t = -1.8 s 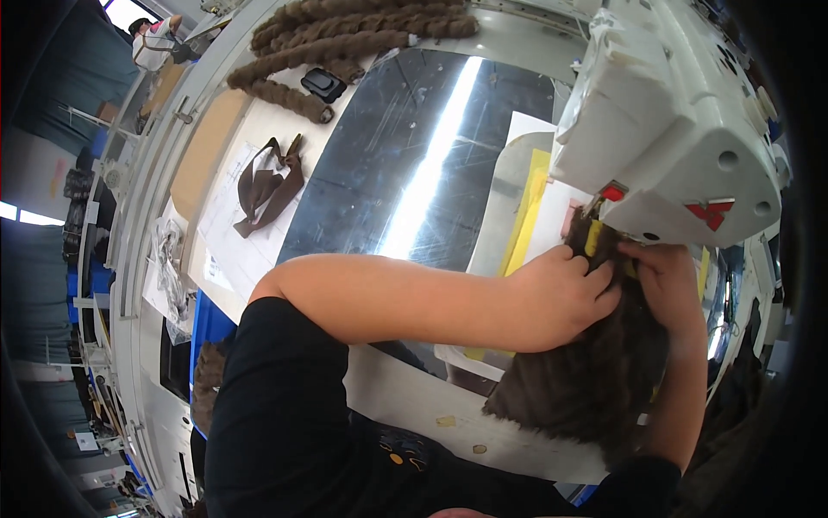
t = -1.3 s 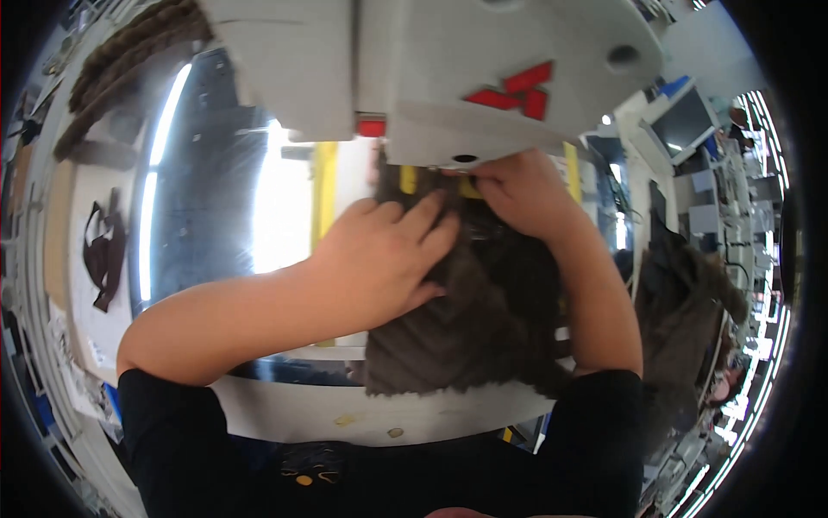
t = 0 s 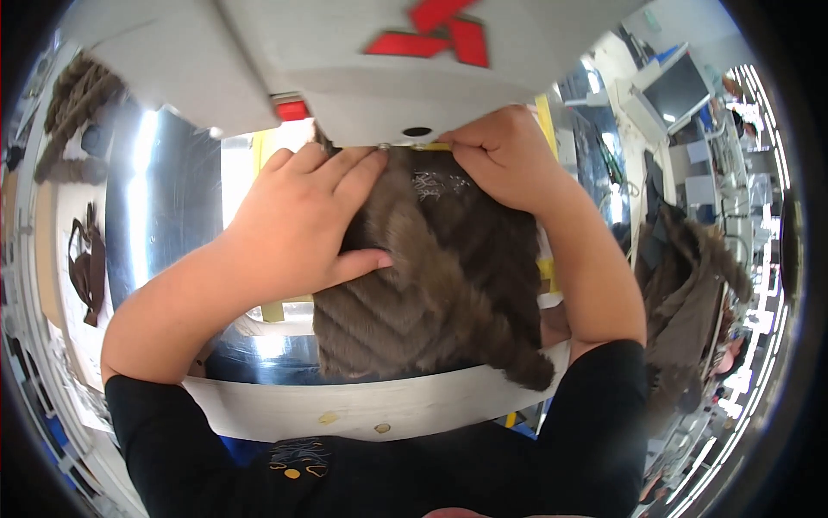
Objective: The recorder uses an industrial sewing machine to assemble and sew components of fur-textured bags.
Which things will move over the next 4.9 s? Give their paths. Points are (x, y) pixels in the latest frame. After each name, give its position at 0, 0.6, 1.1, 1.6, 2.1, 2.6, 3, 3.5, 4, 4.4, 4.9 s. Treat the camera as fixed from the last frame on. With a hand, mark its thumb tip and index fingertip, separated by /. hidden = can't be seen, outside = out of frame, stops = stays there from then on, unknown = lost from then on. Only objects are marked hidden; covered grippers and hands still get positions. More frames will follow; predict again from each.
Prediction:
brown fur bag panel with silver logo: (427, 265) (449, 268) (447, 272) (455, 279) (451, 273) (459, 284) (440, 280) (352, 302) (371, 290) stops
brown fur handle strap: (440, 278) (427, 289) (424, 294) (429, 318) (425, 317) (430, 322) (413, 308) (214, 349) (198, 367) (287, 387) (319, 356)
left hand: (372, 256)/(380, 157) (334, 242)/(363, 143) (347, 253)/(363, 158) (334, 278)/(364, 179) (335, 275)/(371, 176) (350, 297)/(389, 222) (403, 358)/(429, 331) (239, 407)/(203, 384) (185, 452)/(157, 446) (321, 472)/(307, 483) (362, 417)/(365, 392)
right hand: (455, 144)/(429, 135) (424, 179)/(397, 175) (428, 193)/(407, 190) (434, 223)/(434, 221) (443, 221)/(418, 211) (435, 208)/(407, 205) (435, 206)/(386, 202) (397, 225)/(346, 221) (366, 301)/(333, 281) (290, 445)/(322, 448) (347, 451)/(367, 451)

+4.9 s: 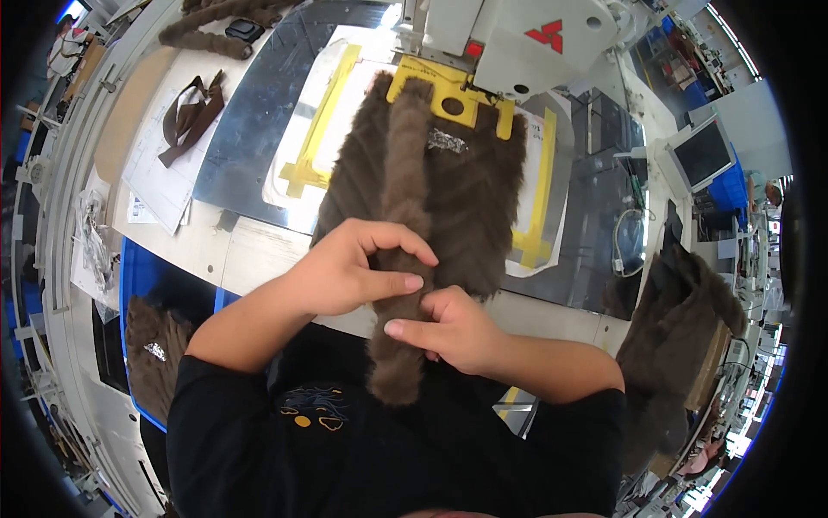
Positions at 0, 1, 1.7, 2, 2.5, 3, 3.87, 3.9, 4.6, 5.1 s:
brown fur handle strap: (405, 220) (417, 136) (493, 199) (493, 219) (499, 193) (498, 196) (514, 183) (510, 184) (448, 219) (452, 220)
left hand: (419, 285)/(430, 263) (471, 296)/(474, 233) (479, 210)/(480, 203) (504, 238)/(504, 209) (467, 206)/(484, 185) (471, 223)/(486, 194) (508, 236)/(500, 208) (510, 230)/(504, 201) (461, 159)/(483, 146) (462, 150)/(476, 138)
right hand: (385, 327)/(395, 345) (516, 274)/(527, 259) (511, 235)/(543, 195) (517, 250)/(544, 230) (520, 241)/(558, 216) (506, 233)/(524, 223) (542, 188)/(550, 181) (542, 181)/(549, 176) (489, 129)/(492, 119) (491, 121)/(497, 107)

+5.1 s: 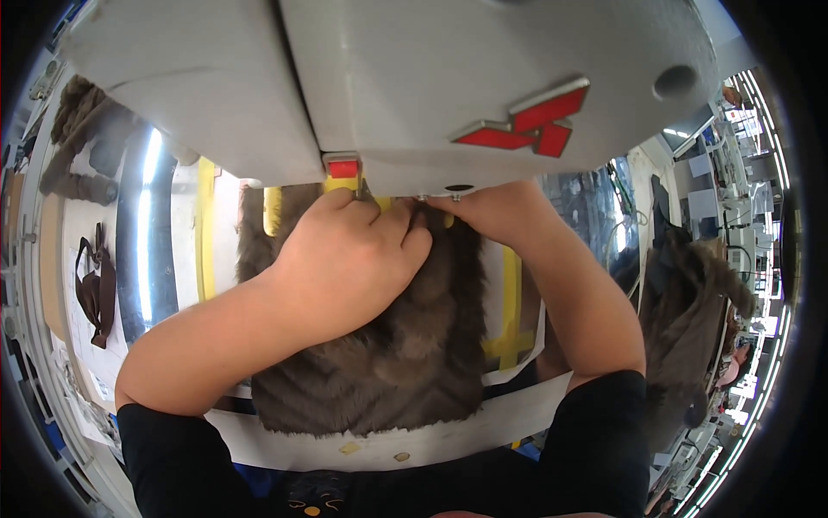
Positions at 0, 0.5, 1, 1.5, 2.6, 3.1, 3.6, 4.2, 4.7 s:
brown fur bag panel with silver logo: (369, 330) (369, 330) (369, 330) (369, 330) (369, 330) (369, 349) (383, 335) (386, 365) (398, 363)
brown fur handle strap: (401, 356) (395, 358) (391, 354) (391, 359) (404, 351) (407, 356) (402, 357) (414, 358) (425, 345)
left hand: (388, 254)/(403, 228) (391, 255)/(404, 234) (391, 236)/(398, 224) (381, 240)/(396, 229) (386, 251)/(402, 219) (388, 252)/(403, 225) (390, 248)/(398, 230) (391, 294)/(427, 245) (391, 290)/(419, 242)
right hand: (417, 191)/(421, 158) (419, 187)/(426, 156) (426, 177)/(442, 171) (424, 174)/(440, 163) (467, 225)/(443, 213) (476, 222)/(448, 215) (472, 213)/(443, 209) (480, 203)/(441, 196) (480, 194)/(448, 188)

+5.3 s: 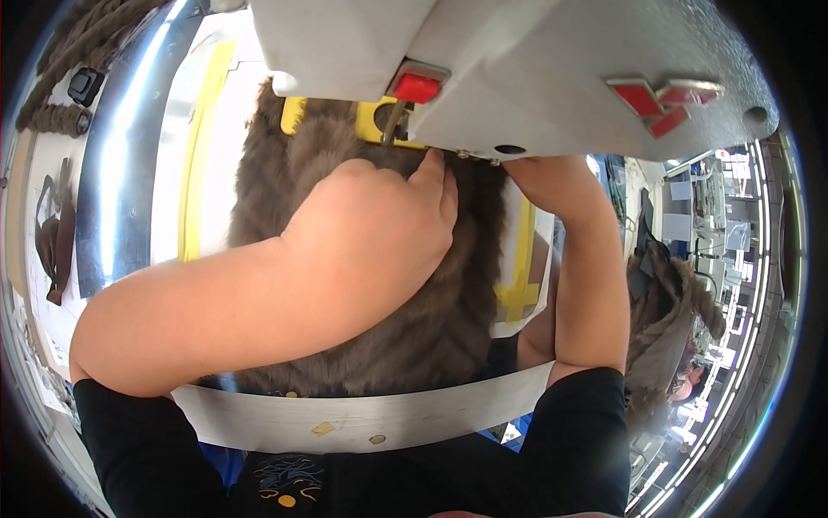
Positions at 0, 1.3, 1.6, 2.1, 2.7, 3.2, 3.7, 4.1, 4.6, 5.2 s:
brown fur bag panel with silver logo: (401, 317) (374, 276) (372, 277) (375, 293) (392, 303) (396, 326) (434, 298) (485, 287) (453, 323) (482, 392)
brown fur handle strap: (433, 285) (338, 289) (340, 293) (346, 325) (369, 334) (379, 335) (421, 339) (452, 329) (478, 361) (477, 419)
left hand: (391, 232)/(433, 174) (350, 228)/(408, 161) (333, 245)/(410, 167) (326, 281)/(403, 199) (358, 284)/(421, 207) (360, 271)/(389, 220) (397, 366)/(381, 332) (414, 338)/(433, 303) (400, 369)/(413, 349) (391, 393)/(425, 388)
right hand: (492, 140)/(482, 126) (469, 192)/(438, 172) (469, 194)/(437, 176) (473, 211)/(439, 201) (479, 218)/(455, 212) (477, 217)/(441, 190) (492, 289)/(485, 271) (523, 328)/(533, 322) (541, 277)/(533, 239) (515, 319)/(513, 284)

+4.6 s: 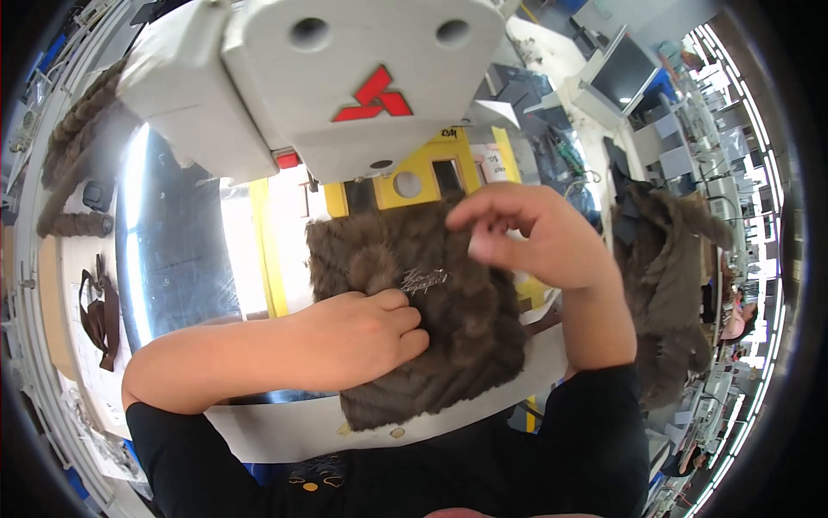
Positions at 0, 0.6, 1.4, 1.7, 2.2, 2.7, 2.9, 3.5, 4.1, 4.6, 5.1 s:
brown fur bag panel with silver logo: (417, 311) (456, 365) (733, 363) (681, 370) (667, 371) (661, 377) stops
brown fur handle strap: (459, 343) (499, 416) (733, 347) (711, 356) (718, 362) (706, 368) stops
left hand: (394, 363)/(401, 344) (391, 385)/(419, 376) (393, 336)/(423, 298) (390, 325)/(415, 289) (389, 322)/(410, 286) (389, 321)/(411, 286) (389, 321)/(412, 286) (392, 314)/(414, 277) (149, 310)/(139, 298) (165, 458)/(163, 462) (188, 494)/(174, 482)
right hand: (484, 254)/(472, 224) (494, 301)/(486, 271) (764, 340)/(767, 328) (715, 341)/(710, 349) (677, 340)/(677, 351) (646, 340)/(666, 345) unknown

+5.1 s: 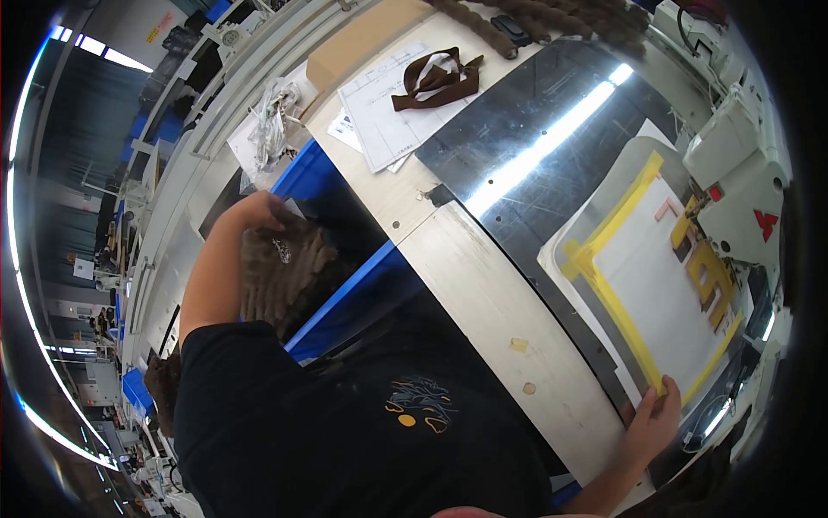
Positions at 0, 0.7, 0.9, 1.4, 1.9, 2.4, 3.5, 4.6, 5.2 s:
brown fur bag panel with black tabs: (285, 265) (282, 269) (285, 263) (283, 273) (375, 152) (642, 355) (576, 375) (590, 364) (594, 364)
left hand: (280, 232)/(282, 215) (276, 230)/(266, 217) (286, 224)/(283, 207) (280, 234)/(281, 230) (290, 114)/(317, 60) (687, 294)/(736, 243) (600, 298)/(647, 296) (660, 202)/(664, 183) (673, 184)/(681, 171)
right hand: (656, 392)/(667, 381) (654, 389)/(665, 377) (654, 393)/(665, 382) (654, 397)/(663, 384) (634, 402)/(652, 383) (656, 460)/(692, 410) (658, 384)/(663, 355) (714, 345)/(709, 350) (721, 322)/(721, 329)

